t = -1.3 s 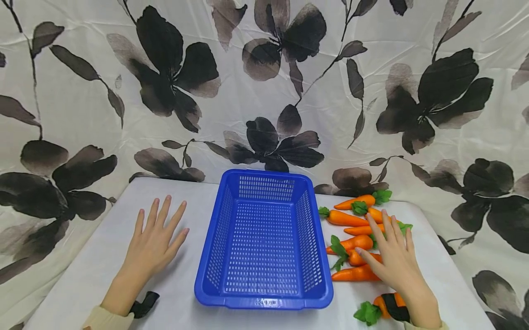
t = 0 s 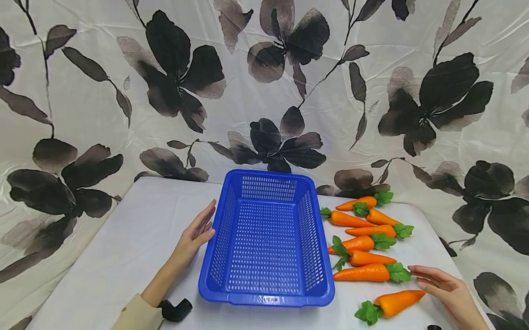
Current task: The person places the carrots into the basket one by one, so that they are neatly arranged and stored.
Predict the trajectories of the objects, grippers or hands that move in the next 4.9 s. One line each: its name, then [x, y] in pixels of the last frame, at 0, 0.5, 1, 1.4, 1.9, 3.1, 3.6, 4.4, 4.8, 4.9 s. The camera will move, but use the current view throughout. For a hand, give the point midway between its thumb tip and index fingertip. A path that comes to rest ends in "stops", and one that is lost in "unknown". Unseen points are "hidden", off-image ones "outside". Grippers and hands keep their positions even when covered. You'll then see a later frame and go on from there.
orange toy carrot with green leaves: [395, 303] [395, 303] [394, 302] [393, 301] [391, 298] [389, 284] [391, 250] [353, 185] [325, 158] [315, 155]
left hand: [208, 216] [215, 227] stops
right hand: [403, 271] [398, 287] [392, 292] [393, 293] [390, 291] [391, 281] [392, 250] [358, 187] [330, 162] [322, 159]

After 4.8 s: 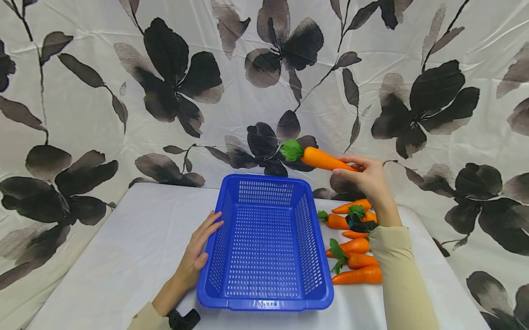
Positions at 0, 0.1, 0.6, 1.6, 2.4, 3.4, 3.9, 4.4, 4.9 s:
orange toy carrot with green leaves: [322, 160] [312, 158] [277, 168] [263, 205] [265, 206] stops
right hand: [327, 164] [318, 161] [281, 169] [267, 202] [272, 205] [286, 172] [331, 168] [384, 194] [380, 244]

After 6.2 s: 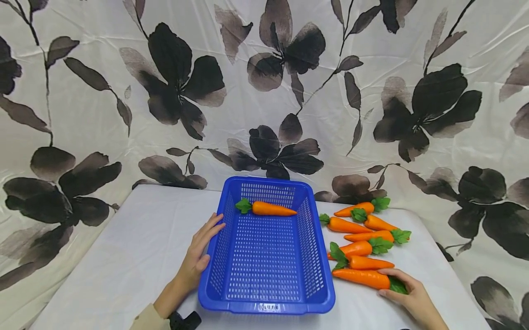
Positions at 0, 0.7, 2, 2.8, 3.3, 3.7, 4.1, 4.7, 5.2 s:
long orange toy carrot with green leaves: [367, 279] [373, 267] [362, 187] [301, 164] [275, 183] [268, 198] [267, 213] [266, 218] [266, 218]
right hand: [367, 276] [374, 266] [366, 190] [307, 167] [279, 182] [270, 198] [269, 210] [271, 216] [270, 215]

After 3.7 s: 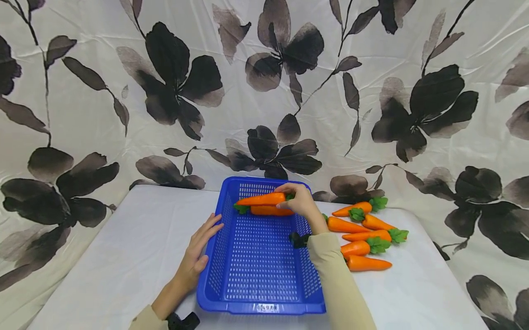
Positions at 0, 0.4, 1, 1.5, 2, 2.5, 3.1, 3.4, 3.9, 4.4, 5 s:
long orange toy carrot with green leaves: [266, 199] [265, 214] [264, 218] stops
right hand: [268, 198] [267, 210] [270, 216] [269, 215] [275, 199] [301, 184] [355, 192] [379, 207] [378, 236] [371, 253] [367, 261]

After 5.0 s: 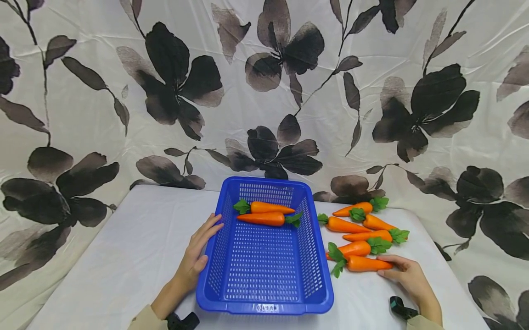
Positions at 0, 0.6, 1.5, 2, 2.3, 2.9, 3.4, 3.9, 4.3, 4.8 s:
orange toy carrot with spreading green leaves: [364, 264] [364, 264] [368, 257] [370, 244] [369, 236] [352, 224] [329, 208] [298, 195] [274, 200] [263, 215]
right hand: [368, 262] [368, 262] [372, 256] [376, 246] [375, 239] [361, 226] [340, 208] [309, 194] [285, 198] [273, 210]

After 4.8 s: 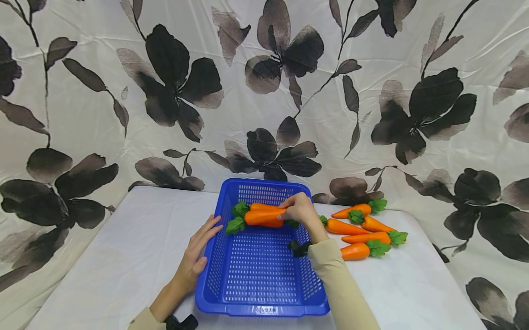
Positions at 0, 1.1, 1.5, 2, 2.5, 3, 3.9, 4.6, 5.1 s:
orange toy carrot with spreading green leaves: [262, 217] [264, 229] stops
right hand: [272, 212] [274, 229] [274, 227] [274, 218] [292, 200] [336, 196] [353, 236] [346, 249] [346, 251]

